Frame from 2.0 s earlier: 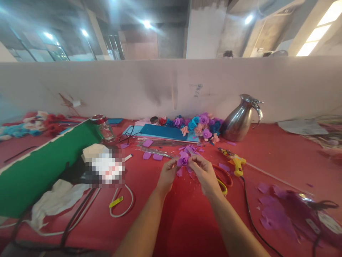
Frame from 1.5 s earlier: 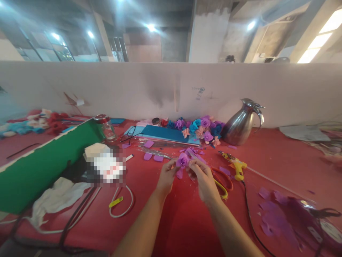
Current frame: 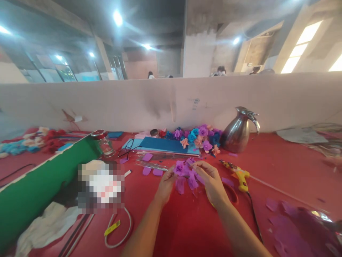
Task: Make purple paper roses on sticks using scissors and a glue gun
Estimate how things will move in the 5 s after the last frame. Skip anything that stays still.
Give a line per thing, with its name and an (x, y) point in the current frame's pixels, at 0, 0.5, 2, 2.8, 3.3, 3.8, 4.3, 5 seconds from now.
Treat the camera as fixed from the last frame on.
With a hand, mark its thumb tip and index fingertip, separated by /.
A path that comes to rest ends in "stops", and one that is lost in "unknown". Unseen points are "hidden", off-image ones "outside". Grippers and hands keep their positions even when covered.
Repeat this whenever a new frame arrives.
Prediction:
left hand: (179, 172)/(181, 172) (183, 174)/(185, 176) (181, 172)/(184, 174) (183, 175)/(186, 176) (183, 173)/(185, 170) (182, 172)/(183, 169) (182, 166)/(184, 169) (177, 162)/(181, 165)
right hand: (194, 167)/(193, 171) (193, 171)/(190, 172) (191, 172)/(191, 173) (191, 169)/(191, 174) (183, 175)/(181, 170) (183, 173)/(182, 170) (182, 174)/(181, 172) (180, 176)/(178, 175)

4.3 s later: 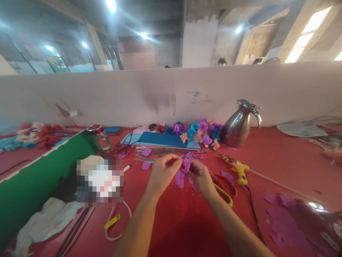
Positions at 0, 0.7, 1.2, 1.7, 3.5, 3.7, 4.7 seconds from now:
purple paper rose: (185, 166) (183, 167) (182, 166) (188, 156) (179, 165) stops
left hand: (181, 160)/(183, 163) (176, 157)/(180, 159) (173, 151)/(175, 153) (187, 164)/(187, 160) (182, 167)/(181, 169) (180, 165)/(184, 166) (180, 166)/(182, 166)
right hand: (181, 169)/(180, 166) (180, 171)/(178, 170) (180, 170)/(179, 168) (186, 163)/(185, 162) (185, 169)/(185, 170) (181, 170)/(182, 175) (185, 167)/(186, 172)

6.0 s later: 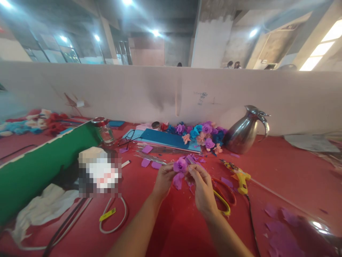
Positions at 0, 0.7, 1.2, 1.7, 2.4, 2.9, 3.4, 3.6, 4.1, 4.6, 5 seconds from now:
left hand: (182, 169)/(184, 174) (181, 168)/(183, 173) (183, 169)/(187, 173) (184, 170)/(186, 176) (183, 170)/(186, 170) (185, 171)/(187, 175) (180, 166)/(181, 165) (180, 167)/(182, 166) (181, 168)/(182, 169) stops
right hand: (189, 168)/(187, 175) (186, 170)/(187, 174) (191, 168)/(190, 169) (193, 166)/(191, 168) (191, 165)/(188, 170) (194, 163)/(189, 164) (189, 165)/(187, 170) (186, 166)/(184, 170) (184, 169)/(183, 173) stops

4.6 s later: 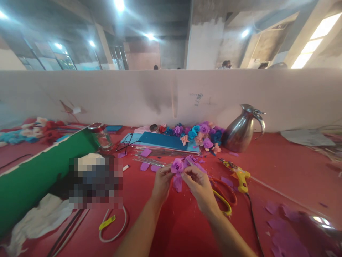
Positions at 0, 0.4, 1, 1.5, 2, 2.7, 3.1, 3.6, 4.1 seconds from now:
purple paper rose: (177, 166) (177, 167) (179, 169) (180, 170) (180, 168) (180, 167) (173, 160) stops
left hand: (179, 170)/(180, 172) (179, 171)/(180, 173) (181, 171)/(181, 175) (183, 173)/(183, 178) (181, 171)/(182, 173) (180, 170)/(182, 170) (178, 168)/(176, 167) (179, 169)/(177, 168) (179, 169)/(179, 170)
right hand: (182, 174)/(181, 178) (184, 172)/(182, 177) (185, 172)/(185, 177) (188, 170)/(187, 176) (186, 171)/(186, 177) (182, 172)/(183, 179) (205, 166)/(205, 163) (180, 175)/(175, 175) (180, 175)/(176, 175)

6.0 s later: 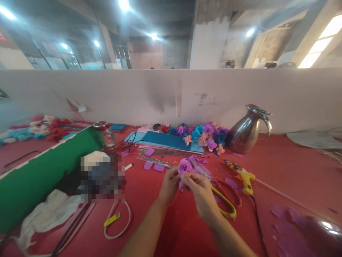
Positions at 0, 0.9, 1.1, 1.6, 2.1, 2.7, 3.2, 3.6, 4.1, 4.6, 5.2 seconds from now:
purple paper rose: (185, 167) (183, 163) (184, 163) (186, 165) (188, 165) (186, 165) (186, 165) (184, 166) (179, 160) (177, 166) (183, 172)
scissors with yellow and red handles: (218, 193) (218, 193) (218, 193) (218, 193) (218, 193) (218, 193) (218, 193) (218, 193) (214, 189) (216, 192) (219, 200)
left hand: (187, 171)/(185, 183) (184, 166)/(185, 171) (186, 168)/(186, 174) (188, 169)/(190, 170) (188, 170)/(191, 172) (185, 169)/(188, 175) (185, 169)/(188, 167) (181, 168)/(183, 165) (178, 165)/(179, 165) (177, 165)/(180, 165) (179, 167)/(182, 173)
right hand: (182, 175)/(183, 188) (190, 168)/(188, 176) (188, 169)/(187, 178) (188, 169)/(187, 177) (194, 169)/(192, 177) (199, 165)/(195, 170) (194, 168)/(194, 174) (199, 164)/(196, 168) (222, 197)/(216, 188) unknown

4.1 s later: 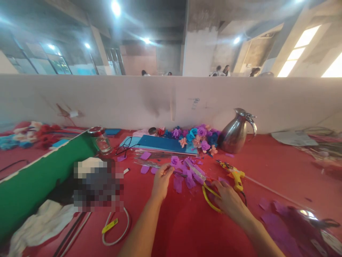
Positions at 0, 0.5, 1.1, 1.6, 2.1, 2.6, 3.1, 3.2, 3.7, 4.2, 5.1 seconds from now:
purple paper rose: (175, 163) (174, 169) (179, 175) (180, 175) (180, 175) (176, 167) (176, 167) (176, 167) (176, 166) (166, 161) (172, 163)
scissors with yellow and red handles: (208, 188) (209, 191) (212, 197) (211, 196) (211, 195) (205, 197) (201, 194) (201, 194) (201, 194) (199, 193) (200, 190)
left hand: (175, 167)/(175, 168) (174, 168)/(177, 168) (175, 170)/(178, 175) (176, 171)/(179, 177) (176, 171)/(179, 176) (171, 167)/(174, 168) (171, 167)/(175, 168) (171, 167)/(175, 168) (171, 167)/(174, 169) (167, 164)/(169, 163) (172, 166)/(173, 165)

